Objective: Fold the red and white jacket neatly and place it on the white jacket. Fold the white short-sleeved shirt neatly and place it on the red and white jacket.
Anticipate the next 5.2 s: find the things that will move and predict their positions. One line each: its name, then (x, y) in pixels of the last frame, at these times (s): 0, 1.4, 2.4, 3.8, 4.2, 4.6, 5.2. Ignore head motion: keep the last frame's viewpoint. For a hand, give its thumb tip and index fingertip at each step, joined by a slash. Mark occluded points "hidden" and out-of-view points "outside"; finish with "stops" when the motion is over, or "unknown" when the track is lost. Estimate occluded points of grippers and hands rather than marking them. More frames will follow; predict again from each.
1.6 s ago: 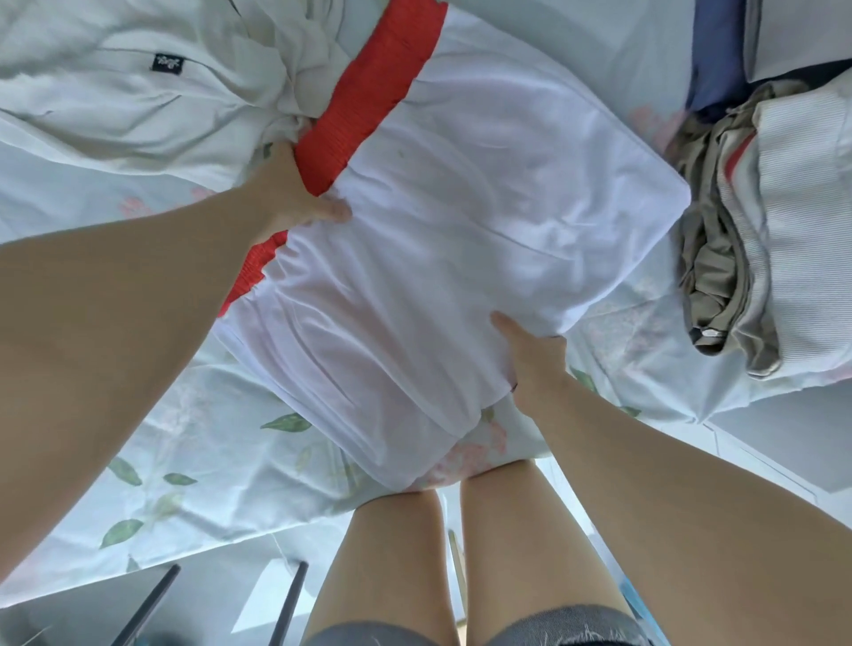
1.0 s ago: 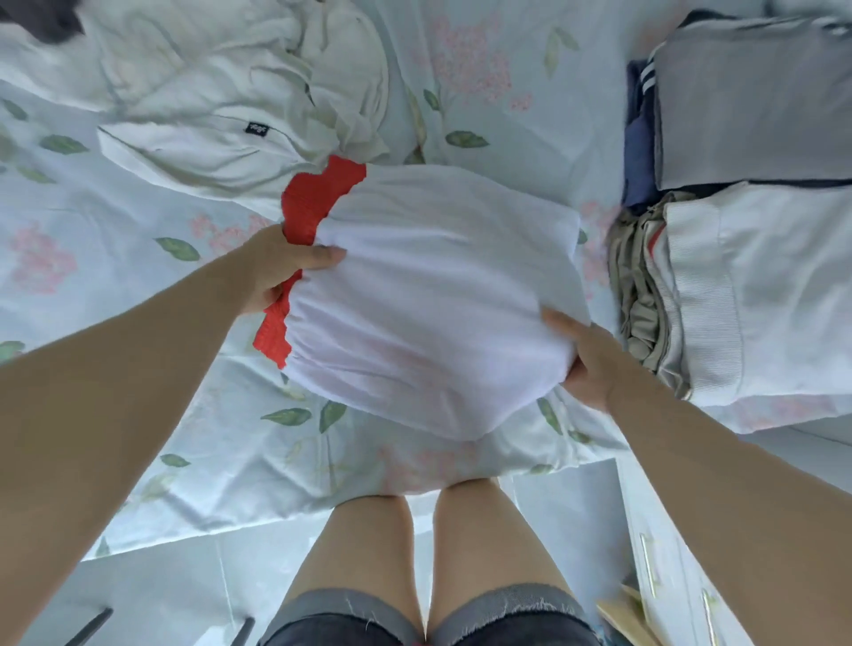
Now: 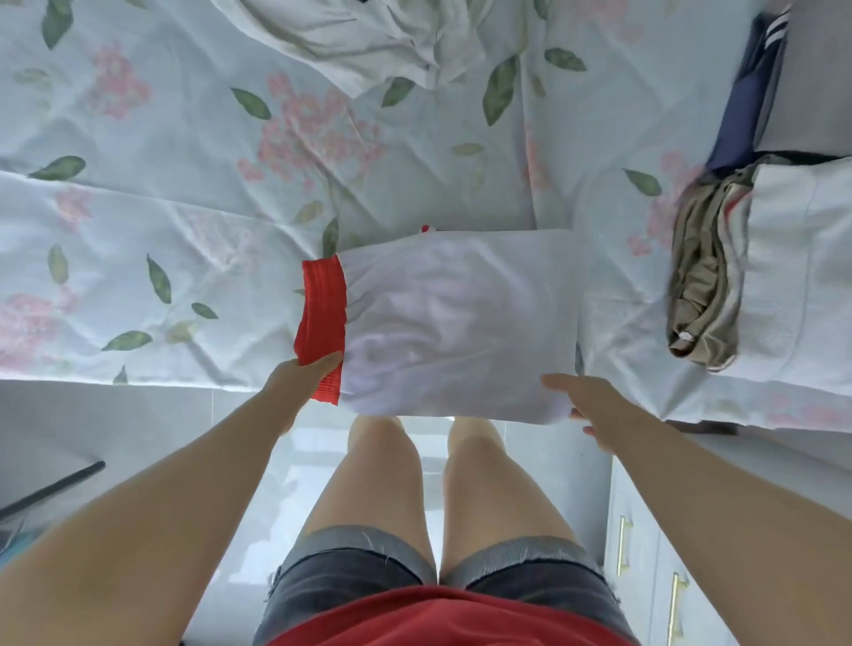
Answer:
white garment with red band: (439, 326) (812, 252) outside hidden hidden hidden hidden
white short-sleeved shirt: (366, 33) (366, 33) (366, 33) (366, 33) outside outside hidden
left hand: (342, 353)/(328, 364) (679, 212)/(648, 193) (810, 170)/(807, 107) (316, 58)/(278, 44) (286, 42)/(286, 55) outside unknown
right hand: (544, 375)/(554, 361) outside outside (392, 39)/outside (419, 13)/(411, 13) outside unknown

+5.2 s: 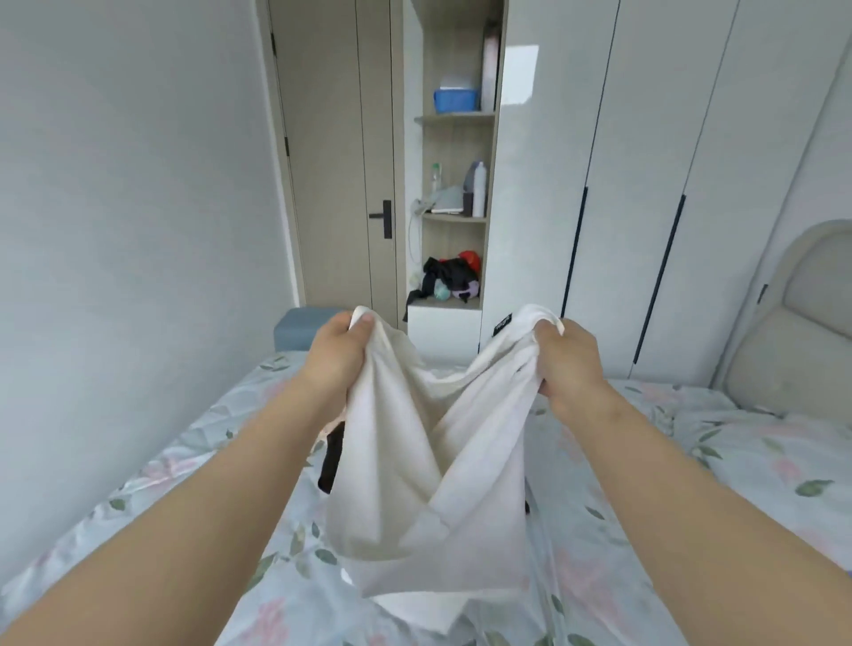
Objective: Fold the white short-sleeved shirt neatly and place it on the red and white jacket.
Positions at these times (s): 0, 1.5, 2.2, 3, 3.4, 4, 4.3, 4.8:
white short-sleeved shirt: (433, 466) (431, 473) (460, 484) (492, 500) (484, 494) (480, 507) (443, 511) (519, 522)
left hand: (368, 314)/(379, 326) (446, 331)/(406, 300) (402, 322)/(406, 329) (483, 328)/(494, 336) (522, 368)/(505, 350) (495, 362)/(510, 379) (471, 376)/(483, 387) (493, 395)/(488, 370)
right hand: (540, 329)/(528, 338) (502, 314)/(495, 322) (534, 412)/(541, 432) (515, 387)/(516, 381) (545, 333)/(540, 334) (485, 374)/(488, 312) (472, 391)/(462, 373) (495, 343)/(496, 341)

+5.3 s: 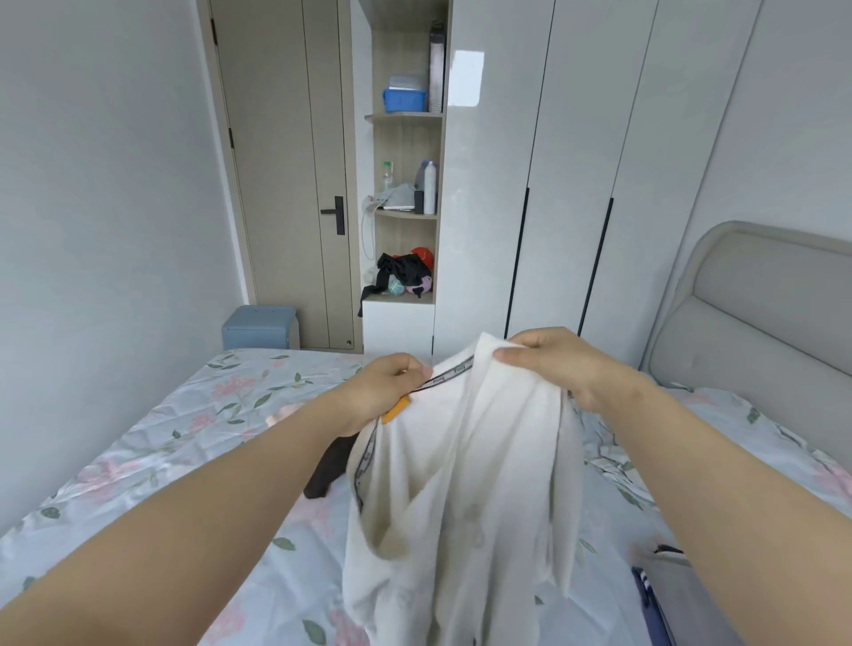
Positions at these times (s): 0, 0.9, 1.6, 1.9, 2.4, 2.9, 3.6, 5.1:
white short-sleeved shirt: (466, 499) (490, 614) outside outside (375, 639) (381, 645) outside outside
left hand: (429, 370)/(423, 384) (368, 461)/(365, 475) outside (37, 386)/(6, 396) (309, 480)/(303, 483) (336, 536)/(334, 498) (277, 605)/(261, 603) (231, 559)/(223, 563)
right hand: (492, 357)/(496, 361) (620, 398)/(604, 410) (696, 548)/(638, 581) (604, 450)/(582, 402) (487, 483)/(481, 486) (433, 526)/(448, 498) (346, 634)/(355, 604) (365, 517)/(361, 517)

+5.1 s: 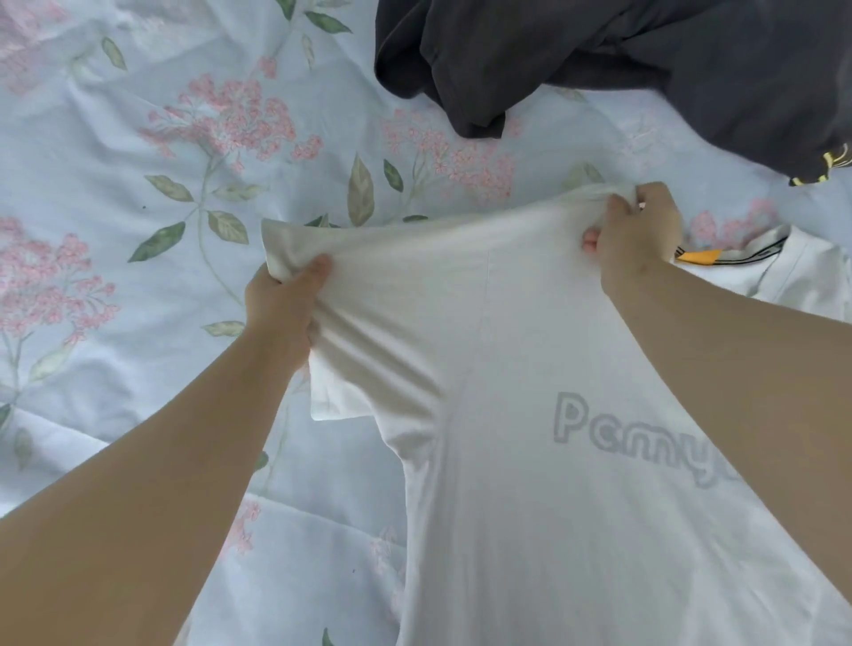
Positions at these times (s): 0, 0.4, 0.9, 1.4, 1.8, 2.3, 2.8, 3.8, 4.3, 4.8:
white short-sleeved shirt: (586, 459) (575, 463) (604, 498) (645, 511) (669, 535) (666, 532) (692, 528) (802, 531) (741, 570) (665, 615)
left hand: (328, 252)/(312, 254) (370, 321)/(345, 310) (388, 337)/(359, 270) (592, 414)/(554, 355) (702, 454)/(674, 380) (698, 454)/(675, 379) (796, 438)/(775, 374) outside outside/(840, 536) outside
right hand: (616, 200)/(611, 200) (555, 260)/(596, 196) (549, 338)/(557, 288) outside outside outside outside outside outside outside

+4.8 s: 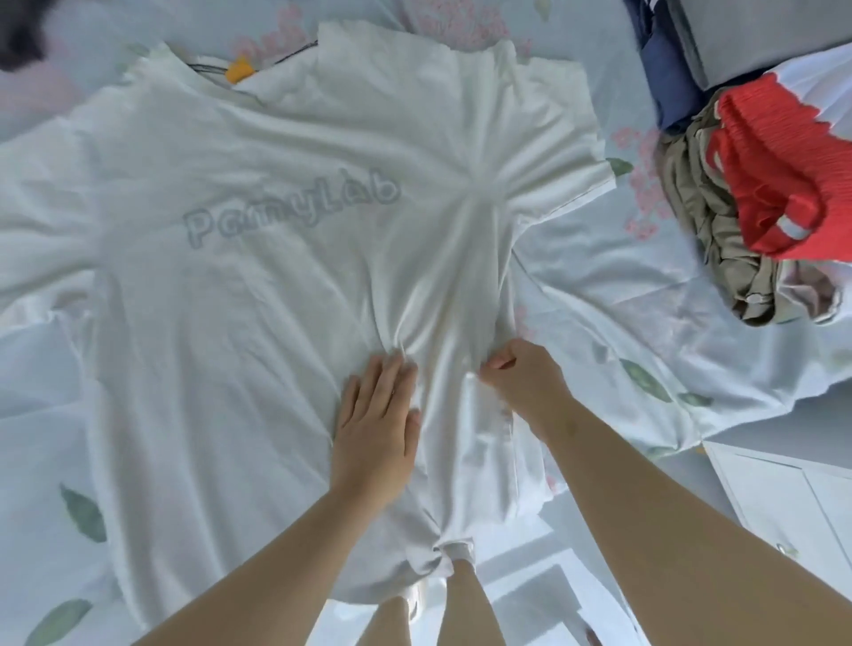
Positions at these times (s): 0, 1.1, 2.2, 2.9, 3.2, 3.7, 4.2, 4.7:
white short-sleeved shirt: (300, 326) (346, 349) (332, 369) (304, 398) (289, 404) (286, 391) (298, 344) (296, 309)
left hand: (412, 401)/(408, 363) (431, 531)/(402, 475) (202, 601)/(261, 569) (132, 623)/(140, 622) outside outside (79, 613)/(92, 575) (37, 307)/(64, 319)
right hand: (481, 368)/(490, 367) (651, 446)/(643, 429) (467, 569)/(465, 566) (361, 552)/(360, 561) (321, 552)/(316, 553) (316, 545)/(316, 518) (272, 505)/(268, 442) (236, 294)/(228, 246)

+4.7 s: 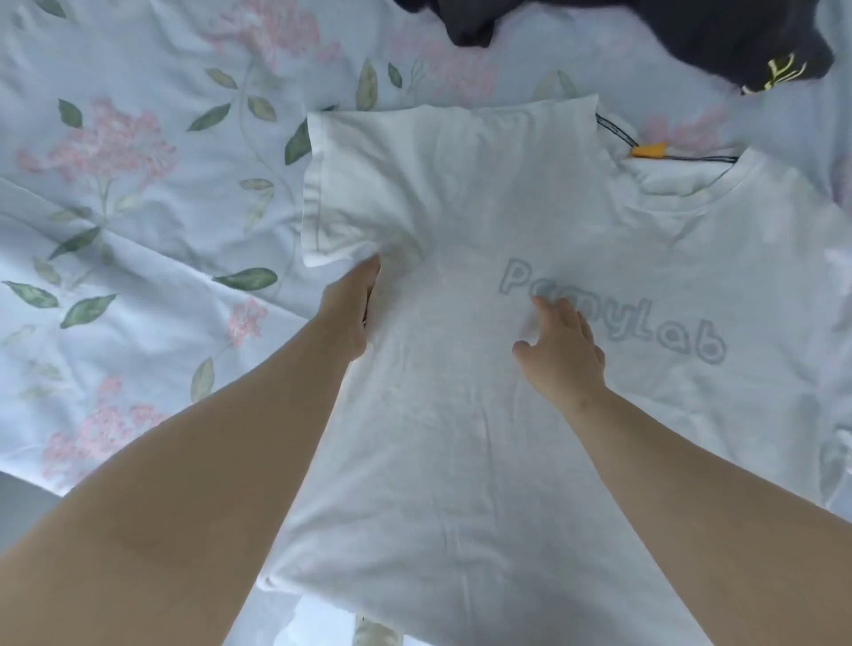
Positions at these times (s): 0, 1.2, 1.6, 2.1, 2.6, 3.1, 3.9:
white short-sleeved shirt: (572, 393) (590, 370) (609, 378) (606, 393) (618, 389) (626, 384) (632, 396)
left hand: (386, 256)/(391, 273) (553, 234)/(547, 192) (630, 264)/(616, 205) (650, 298)/(640, 238) (697, 262)/(653, 259) (671, 262)/(689, 215) (752, 254)/(770, 236)
right hand: (524, 339)/(537, 290) (635, 314)/(634, 293) (843, 397)/outside unknown

